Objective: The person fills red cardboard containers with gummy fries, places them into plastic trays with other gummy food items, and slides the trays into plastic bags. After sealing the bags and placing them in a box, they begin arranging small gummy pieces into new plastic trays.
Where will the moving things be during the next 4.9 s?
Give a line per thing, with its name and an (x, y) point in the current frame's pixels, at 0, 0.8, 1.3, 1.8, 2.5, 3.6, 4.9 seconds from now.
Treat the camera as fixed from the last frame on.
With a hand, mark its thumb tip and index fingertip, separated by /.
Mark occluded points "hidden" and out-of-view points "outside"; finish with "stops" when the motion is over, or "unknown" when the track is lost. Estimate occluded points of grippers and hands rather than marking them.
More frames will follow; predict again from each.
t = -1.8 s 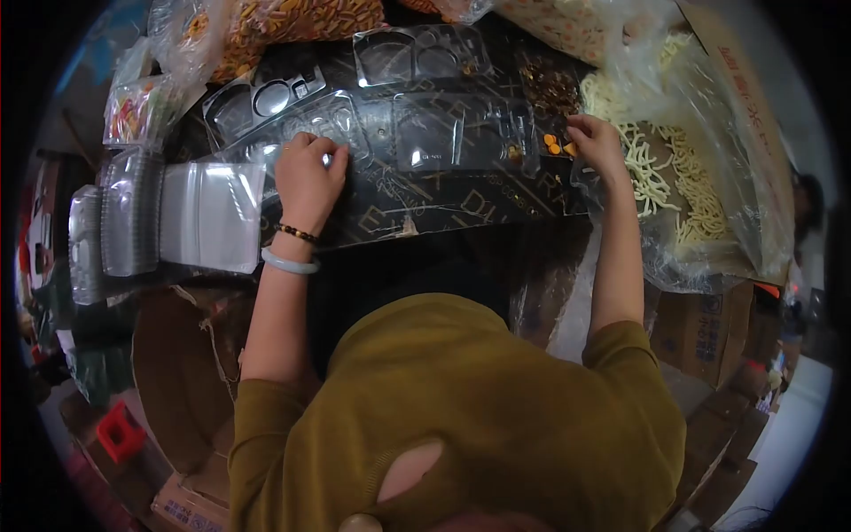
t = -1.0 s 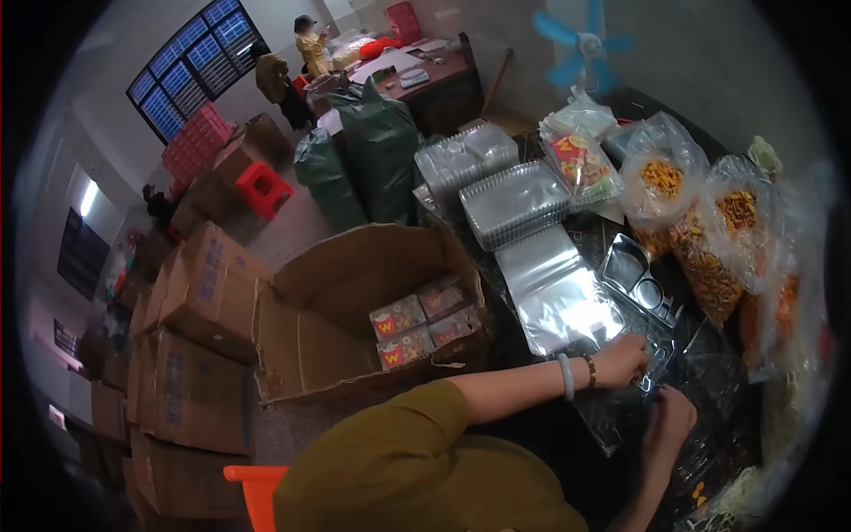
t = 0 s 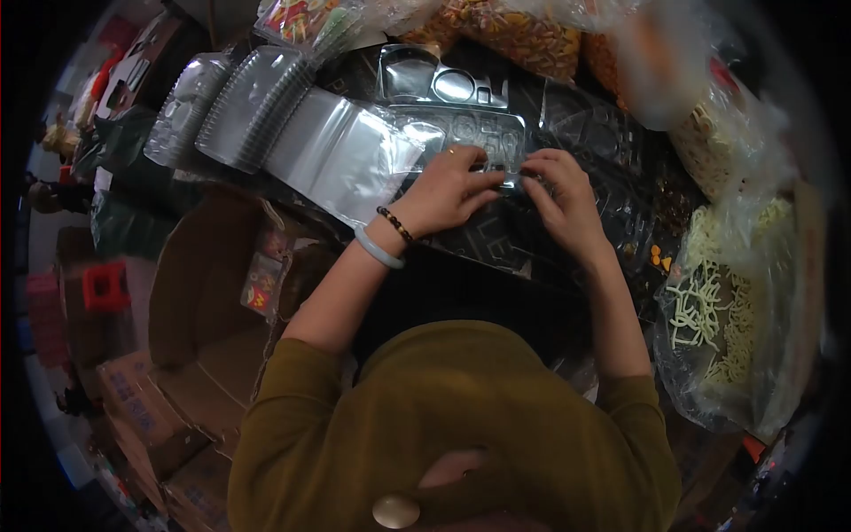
clear plastic compartment tray: (459, 150) (435, 152) (466, 161) (466, 184) (471, 191) stops
orange burger gummy: hidden hidden hidden hidden hidden (693, 241) (530, 75)
left hand: (489, 197)/(497, 177) (467, 122)/(478, 102) (489, 134)/(489, 110) (505, 166)/(502, 127) outside outside (461, 70)/(467, 72)
right hand: (528, 183)/(526, 166) (487, 110)/(492, 106) (521, 109)/(521, 98) (604, 20)/(607, 17) (634, 5)/(631, 2) (699, 237)/(693, 220) (508, 74)/(516, 69)

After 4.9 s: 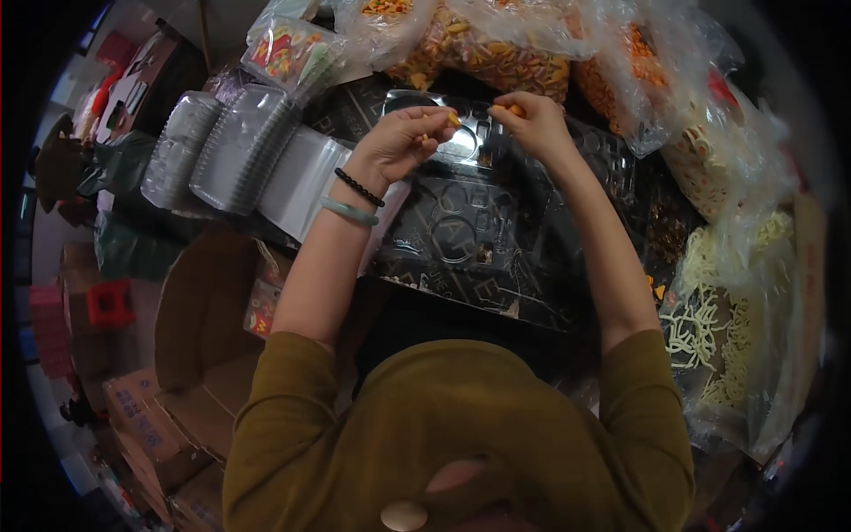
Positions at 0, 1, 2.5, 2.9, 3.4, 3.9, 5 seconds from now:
orange burger gummy: (515, 110) (479, 113) stops
handful of hot dog gummies: (447, 122) (479, 113) (563, 173) (592, 166) (601, 167) (606, 154) (600, 219)
left hand: (441, 112)/(449, 113) (482, 123)/(477, 115) (564, 177)/(562, 172) (592, 171)/(591, 166) (600, 169)/(594, 165) (606, 163)/(599, 155) (605, 224)/(604, 215)
right hand: (491, 111)/(501, 103) (540, 112)/(531, 112) (630, 146)/(617, 148) (607, 145)/(609, 141) (602, 155)/(601, 148) (649, 196)/(645, 188) (630, 237)/(631, 225)

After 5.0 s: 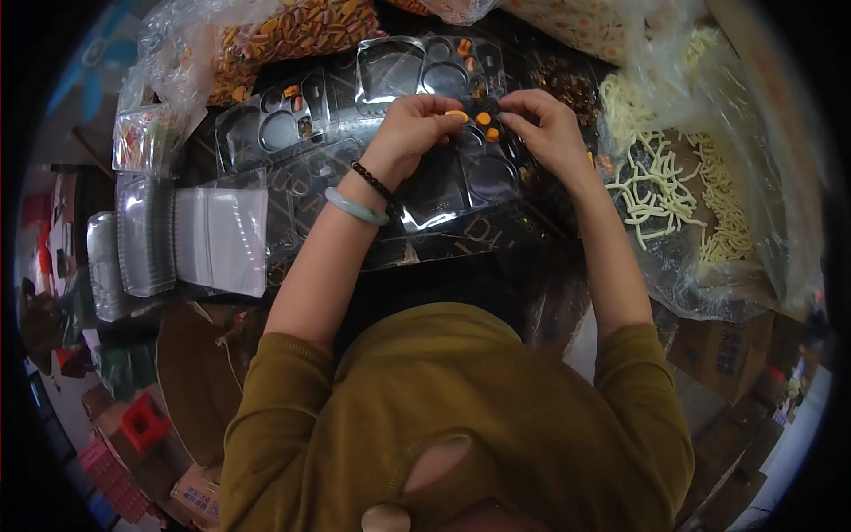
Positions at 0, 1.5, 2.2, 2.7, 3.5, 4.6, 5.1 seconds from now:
orange burger gummy: (484, 118) hidden hidden (498, 105) stops
orange burger gummy: (566, 159) (566, 159) (566, 159) (566, 159) (350, 151) (333, 166) (338, 157)
handful of hot dog gummies: (456, 116) (469, 123) (505, 139) (428, 149) (292, 184) (336, 177) (347, 184)
left hand: (462, 118)/(462, 109) (464, 117)/(463, 113) (508, 141)/(502, 137) (507, 119)/(489, 131) (279, 191)/(288, 176) (335, 182)/(332, 180) (343, 189)/(339, 181)
right hand: (505, 116)/(503, 103) (493, 136)/(492, 135) (572, 161)/(571, 150) (602, 166)/(603, 156) (350, 159)/(347, 143) (372, 154)/(371, 146) (350, 181)/(354, 175)

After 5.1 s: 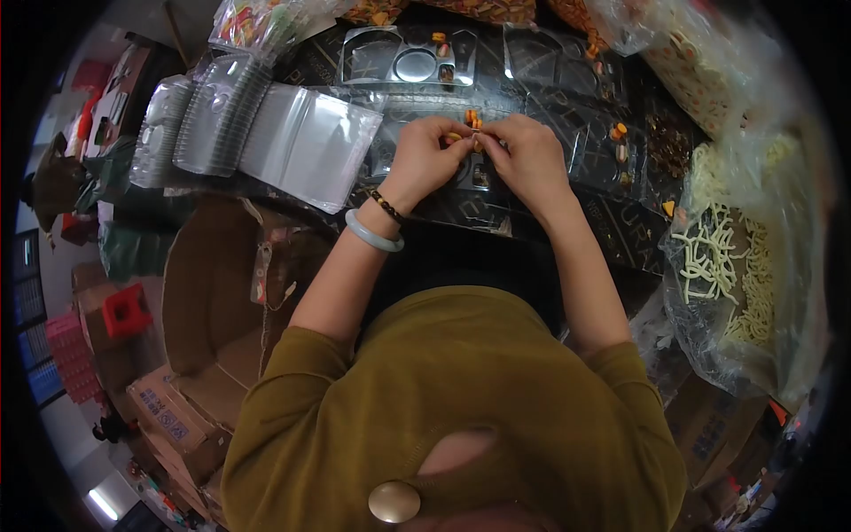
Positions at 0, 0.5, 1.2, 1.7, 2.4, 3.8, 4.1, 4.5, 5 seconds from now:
left hand: (472, 142)/(467, 133) (466, 137)/(470, 131) (458, 142)/(460, 128) (453, 108)/(458, 89) (439, 59)/(433, 33) (449, 59)/(457, 31) (449, 59)/(454, 32) (449, 56)/(451, 34) (446, 65)/(453, 37)
right hand: (487, 137)/(490, 134) (486, 140)/(479, 132) (478, 137)/(486, 138) (470, 135)/(472, 118) (665, 174)/(670, 170) (759, 94)/(748, 101) (763, 90)/(753, 96) (752, 89)/(755, 95) (740, 99)/(751, 102)

